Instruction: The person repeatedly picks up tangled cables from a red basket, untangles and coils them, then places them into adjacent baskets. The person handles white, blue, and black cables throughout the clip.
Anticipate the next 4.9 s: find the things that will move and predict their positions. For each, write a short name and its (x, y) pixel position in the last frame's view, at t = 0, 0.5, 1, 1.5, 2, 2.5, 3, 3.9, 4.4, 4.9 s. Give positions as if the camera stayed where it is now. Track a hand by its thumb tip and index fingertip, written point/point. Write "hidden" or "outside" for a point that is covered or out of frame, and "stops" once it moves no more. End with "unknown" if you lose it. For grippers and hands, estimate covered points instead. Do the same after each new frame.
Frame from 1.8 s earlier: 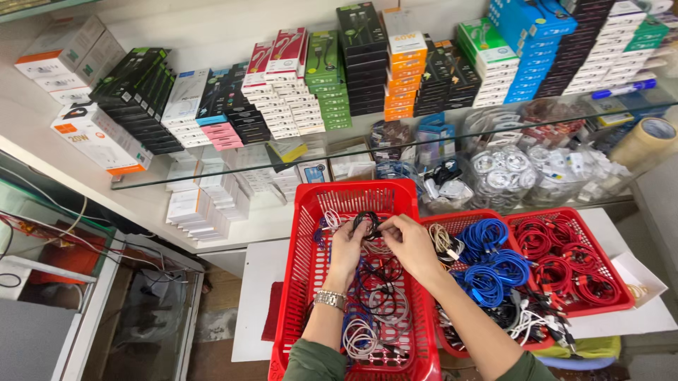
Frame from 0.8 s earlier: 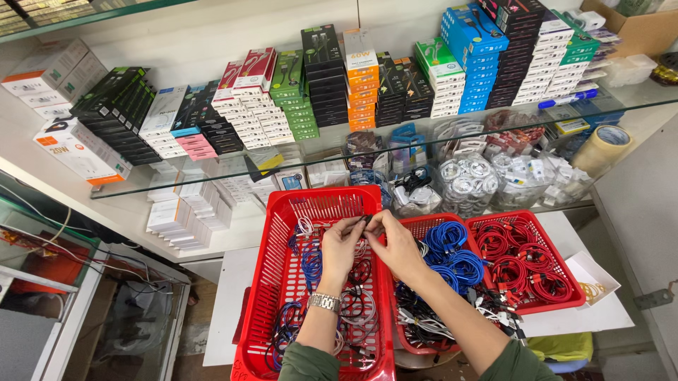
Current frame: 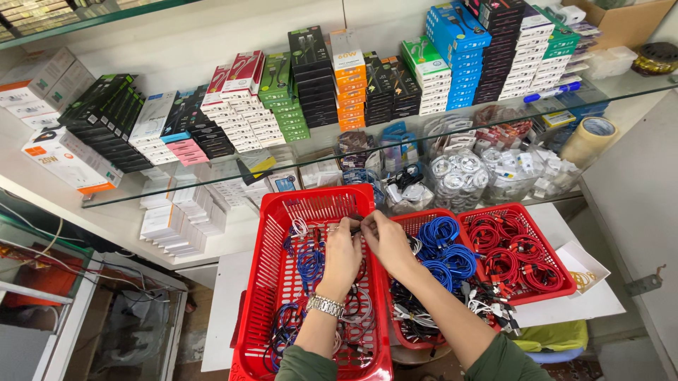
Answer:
dark brown-black coiled cable: (356, 223) (359, 222) (351, 232) (352, 246) (337, 222) (338, 228) (400, 226) (395, 237) stops
black cable: (346, 283) (346, 283) (346, 283) (346, 283) (346, 283) (346, 283) (346, 283) (346, 283) (303, 243) (337, 184)
left hand: (356, 233)/(357, 226) (362, 230)/(361, 219) (349, 230)/(350, 222) (353, 244)/(356, 240) (334, 235)/(335, 226) (337, 236)/(338, 231) (383, 224)/(388, 224) (297, 257)/(300, 255) (309, 255)/(310, 243) (281, 253)/(295, 248)
right hand: (363, 227)/(367, 221) (372, 223)/(375, 218) (363, 241)/(354, 217) (364, 247)/(358, 239) (338, 247)/(338, 249) (345, 238)/(344, 249) (414, 220)/(404, 207) (346, 244)/(343, 241) (304, 234)/(305, 239) (368, 144)/(357, 152)

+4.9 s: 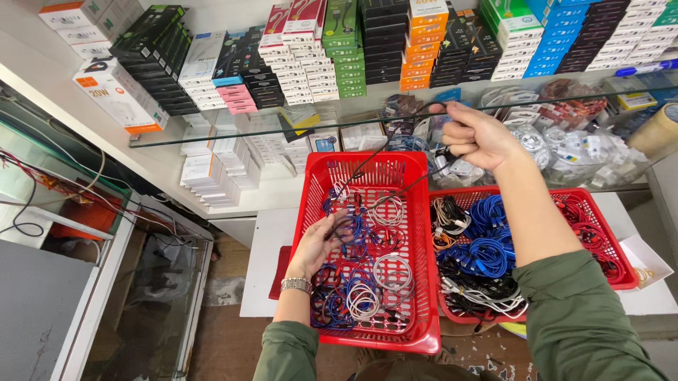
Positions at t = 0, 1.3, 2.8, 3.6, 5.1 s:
black cable: (408, 148) (387, 185) (361, 178) (358, 179) (348, 183)
left hand: (330, 216)/(344, 212) (375, 192)/(377, 193) (335, 163)/(345, 159) (337, 157)/(348, 149) (341, 167)/(347, 163)
right hand: (452, 106)/(436, 113) (400, 187)/(394, 172) (372, 209)/(366, 219) (379, 219)/(368, 224) (384, 228)/(376, 227)

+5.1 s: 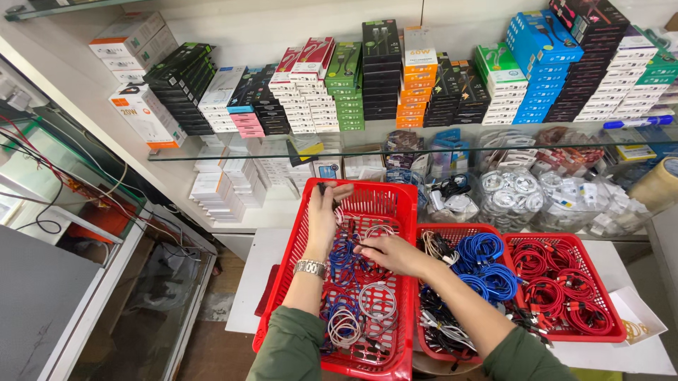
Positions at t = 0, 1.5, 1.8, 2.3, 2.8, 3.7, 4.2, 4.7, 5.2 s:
black cable: (333, 203) (380, 225) (389, 227) (412, 234) (437, 226) (431, 245) (430, 246) (440, 242) (440, 242)
white coiled cable: (379, 235) (379, 235) (379, 235) (379, 235) (379, 235) (379, 235) (379, 235) (373, 237) (362, 225)
left hand: (329, 189)/(336, 186) (373, 216)/(380, 217) (384, 222)/(386, 220) (410, 228)/(414, 225) (443, 230)/(446, 221) (427, 262)/(427, 246) (390, 246)/(389, 237) (326, 246)/(327, 244) (331, 237)/(334, 235)
right hand: (365, 250)/(359, 248) (389, 220)/(381, 222) (409, 231)/(403, 226) (429, 227)/(419, 223) (451, 233)/(447, 212) (442, 237)/(439, 227) (435, 231)/(437, 215) (367, 257)/(361, 243) (369, 218)/(368, 208)

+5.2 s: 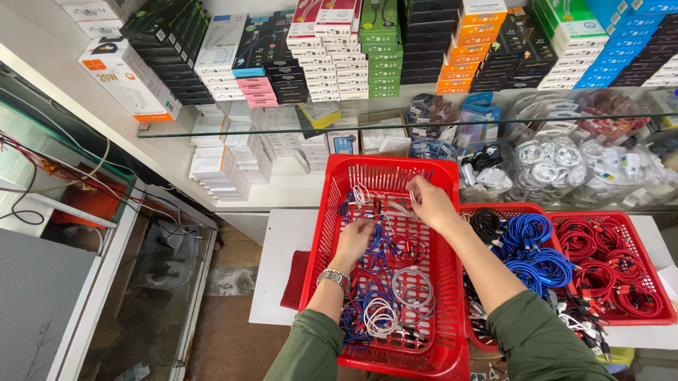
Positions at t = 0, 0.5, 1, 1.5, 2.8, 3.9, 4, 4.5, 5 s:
blue braided cable: (375, 243) (371, 240) (369, 242) (383, 203) (461, 206) (421, 202) (419, 203) (492, 223) (461, 201)
white coiled cable: (400, 208) (413, 250) stops
left hand: (370, 225)/(372, 222) (357, 240)/(357, 237) (354, 244)/(353, 241) (388, 217)/(371, 194) (348, 233)/(351, 232) (392, 220)/(391, 221) (392, 225)/(392, 223) (420, 248)/(413, 234) (373, 210)/(369, 199)
right hand: (413, 203)/(411, 191) (365, 212)/(362, 204) (379, 234)/(376, 221) (403, 206)/(398, 203) (506, 167)/(499, 173) (496, 158)/(488, 165) (506, 152)/(496, 157) (524, 163)/(504, 165) (558, 160)/(542, 158)

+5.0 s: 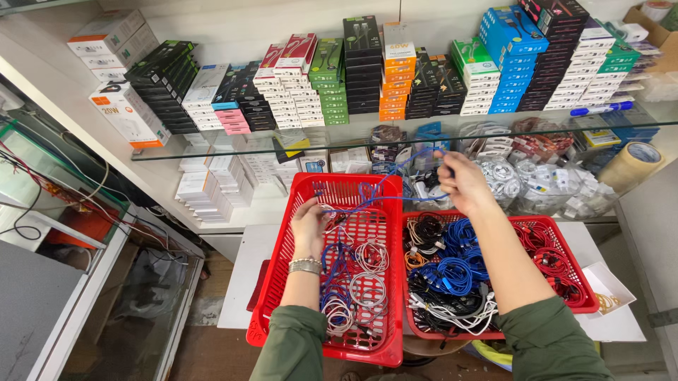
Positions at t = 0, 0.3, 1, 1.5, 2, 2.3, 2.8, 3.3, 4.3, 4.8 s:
blue braided cable: (381, 193) (397, 189) (427, 175) (418, 195) (434, 188) (449, 183) (392, 203) (345, 218) (375, 227) (368, 191)
left hand: (319, 208)/(317, 199) (279, 216)/(279, 214) (407, 211)/(406, 207) (418, 251)/(421, 245) (414, 222)/(398, 195) (376, 211)/(380, 216) (380, 203)/(382, 216) (350, 175)/(359, 184) (370, 225)/(363, 235) (312, 194)/(304, 201)
right hand: (445, 156)/(436, 156) (481, 158)/(471, 155) (453, 145)/(440, 137) (449, 161)/(444, 160) (452, 143)/(450, 140) (505, 152)/(524, 156) (411, 191)/(409, 193) (350, 247)/(350, 250) (381, 224)/(378, 217) (444, 198)/(441, 194)

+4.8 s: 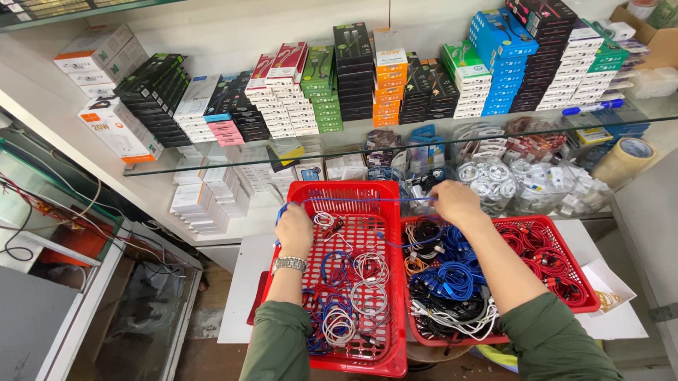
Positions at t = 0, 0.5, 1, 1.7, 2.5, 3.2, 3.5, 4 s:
blue braided cable: (360, 200) (367, 183) (363, 233) (376, 224) (317, 216) (385, 208) (353, 225) (335, 214)
left hand: (304, 206)/(296, 213) (367, 206)/(369, 222) (381, 220)/(378, 234) (373, 222)/(371, 239) (287, 192)/(299, 187) (341, 235)/(323, 248) (333, 230)/(333, 253) (330, 212)/(325, 230)
right hand: (435, 204)/(432, 200) (399, 211)/(400, 217) (387, 228)/(379, 215) (431, 237)/(427, 211) (353, 254)/(350, 257) (452, 170)/(444, 172) (460, 185)/(462, 188) (414, 204)/(411, 214)

